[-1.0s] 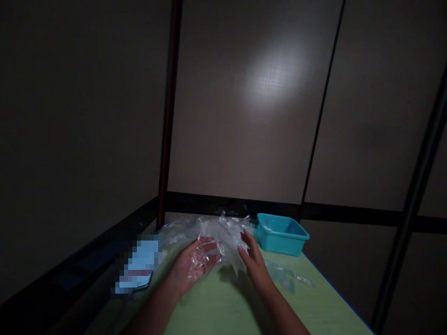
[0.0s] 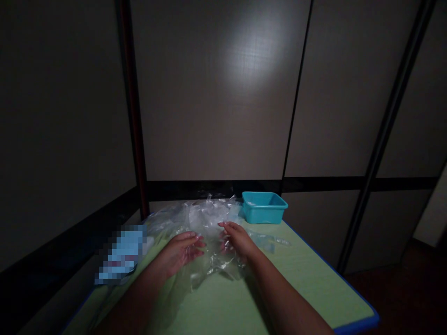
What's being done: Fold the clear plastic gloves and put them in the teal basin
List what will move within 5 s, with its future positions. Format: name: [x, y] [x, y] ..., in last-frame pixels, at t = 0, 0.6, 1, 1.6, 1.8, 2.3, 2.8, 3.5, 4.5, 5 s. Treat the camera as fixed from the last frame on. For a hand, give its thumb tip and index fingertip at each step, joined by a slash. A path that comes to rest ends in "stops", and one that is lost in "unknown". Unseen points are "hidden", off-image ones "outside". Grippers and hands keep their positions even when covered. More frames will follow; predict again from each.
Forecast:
clear plastic glove: [210, 256] [201, 247] [209, 255] [206, 261] [204, 263] [209, 263] [215, 266] [209, 276] [208, 285] [208, 284]
right hand: [223, 225]/[219, 227] [231, 222]/[230, 228] [226, 223]/[228, 230] [226, 225]/[230, 234] [225, 225]/[227, 235] [231, 225]/[226, 226] [230, 226]/[231, 229] [234, 220]/[240, 209] [243, 215]/[256, 197] [235, 234]/[235, 219]

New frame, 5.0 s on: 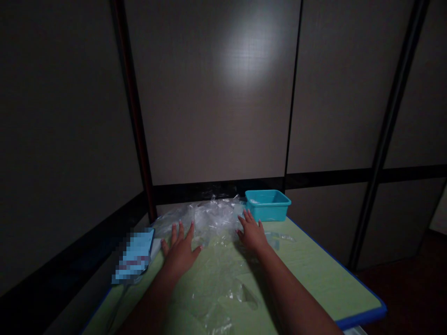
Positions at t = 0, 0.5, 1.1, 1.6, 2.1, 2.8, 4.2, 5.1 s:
clear plastic glove: [215, 279] [215, 279] [215, 279] [216, 281] [210, 281] [209, 282] [201, 280] [212, 273]
left hand: [198, 244]/[193, 223] [203, 237]/[202, 237] [211, 258]/[208, 259] [210, 250]/[208, 253] [203, 229]/[208, 237] [197, 228]/[210, 223] [194, 225]/[211, 229] [215, 280]/[214, 263]
right hand: [240, 231]/[239, 217] [239, 226]/[237, 221] [229, 238]/[231, 235] [227, 236]/[226, 237] [222, 230]/[218, 246] [213, 254]/[213, 235] [214, 302]/[208, 301] [220, 244]/[226, 260]

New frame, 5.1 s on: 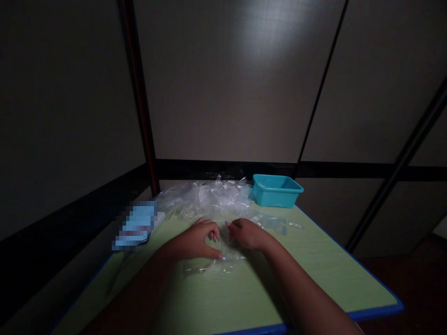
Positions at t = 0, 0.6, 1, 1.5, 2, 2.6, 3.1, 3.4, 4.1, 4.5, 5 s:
clear plastic glove: [217, 251] [217, 248] [222, 247] [221, 248] [224, 246] [225, 244] [220, 251] [219, 251] [224, 246] stops
left hand: [219, 259]/[218, 241] [225, 250]/[220, 239] [221, 261]/[218, 245] [219, 257]/[217, 252] [219, 260]/[210, 257] [216, 262]/[207, 259] [215, 262]/[208, 259] [208, 273]/[202, 267] [224, 263]/[219, 221] [217, 278]/[212, 224] [229, 262]/[223, 222]
right hand: [226, 223]/[230, 240] [231, 247]/[231, 248] [241, 241]/[241, 241] [224, 248]/[227, 234] [239, 241]/[233, 238] [247, 223]/[244, 220] [215, 236]/[220, 249] [218, 235]/[225, 250] [228, 215]/[223, 212] [218, 230]/[216, 218] unknown

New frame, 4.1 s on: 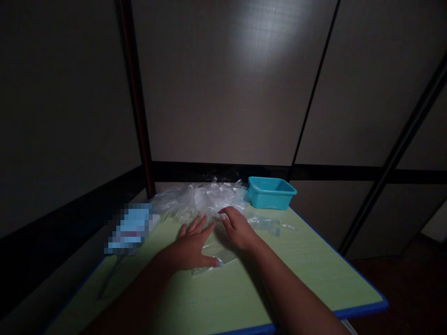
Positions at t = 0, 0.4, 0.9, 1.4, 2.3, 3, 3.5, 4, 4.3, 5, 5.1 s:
clear plastic glove: [218, 248] [218, 253] [218, 252] [218, 252] [221, 255] [228, 250] [233, 258] [222, 249] [220, 252] [228, 248] [228, 248]
left hand: [218, 265]/[214, 223] [210, 280]/[207, 227] [222, 264]/[218, 225] [215, 275]/[214, 223] [220, 247]/[214, 211] [222, 274]/[226, 230] [225, 287]/[230, 233] [216, 227]/[221, 216] [211, 223]/[215, 216] [217, 275]/[229, 246] [218, 268]/[231, 253]
right hand: [222, 217]/[218, 214] [213, 232]/[211, 220] unknown

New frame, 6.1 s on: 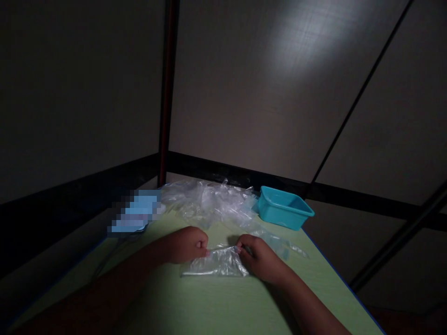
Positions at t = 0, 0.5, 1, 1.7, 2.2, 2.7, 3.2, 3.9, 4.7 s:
clear plastic glove: [220, 261] [222, 260] [222, 256] [222, 253] [223, 253] [229, 254] [236, 256] [243, 255] [246, 255]
left hand: [211, 253]/[201, 258] [208, 245]/[200, 250] [208, 250]/[200, 248] [212, 235]/[215, 226] [217, 237]/[223, 224] [233, 299]/[240, 251] unknown
right hand: [240, 249]/[238, 256] [242, 249]/[240, 255] [240, 245]/[240, 251] [242, 248]/[241, 246] [246, 248]/[242, 245] [243, 249]/[242, 245] [253, 243]/[253, 246] [254, 243]/[252, 238] [266, 222]/[259, 227]

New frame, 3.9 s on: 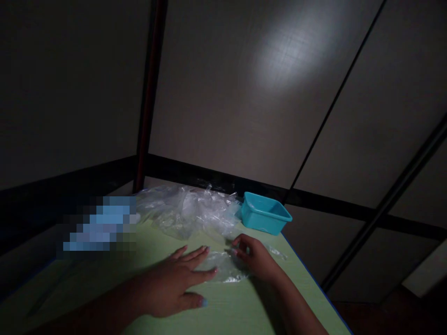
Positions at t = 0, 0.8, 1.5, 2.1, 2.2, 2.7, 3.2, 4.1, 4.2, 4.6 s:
clear plastic glove: [223, 265] [227, 265] [225, 265] [227, 267] [226, 266] [225, 264] [211, 263] stops
left hand: [201, 305]/[218, 270] [203, 298]/[220, 263] [204, 293]/[220, 267] [208, 300]/[226, 276] [208, 301]/[226, 277] [211, 307]/[227, 279] [206, 263]/[213, 239] unknown
right hand: [236, 252]/[234, 246] [247, 229]/[241, 234] [239, 233]/[241, 246] [242, 285]/[242, 277] [242, 282]/[242, 277] [244, 263]/[246, 263] [216, 257]/[213, 232] [223, 251]/[223, 231] [226, 250]/[225, 231] [224, 250]/[226, 227]

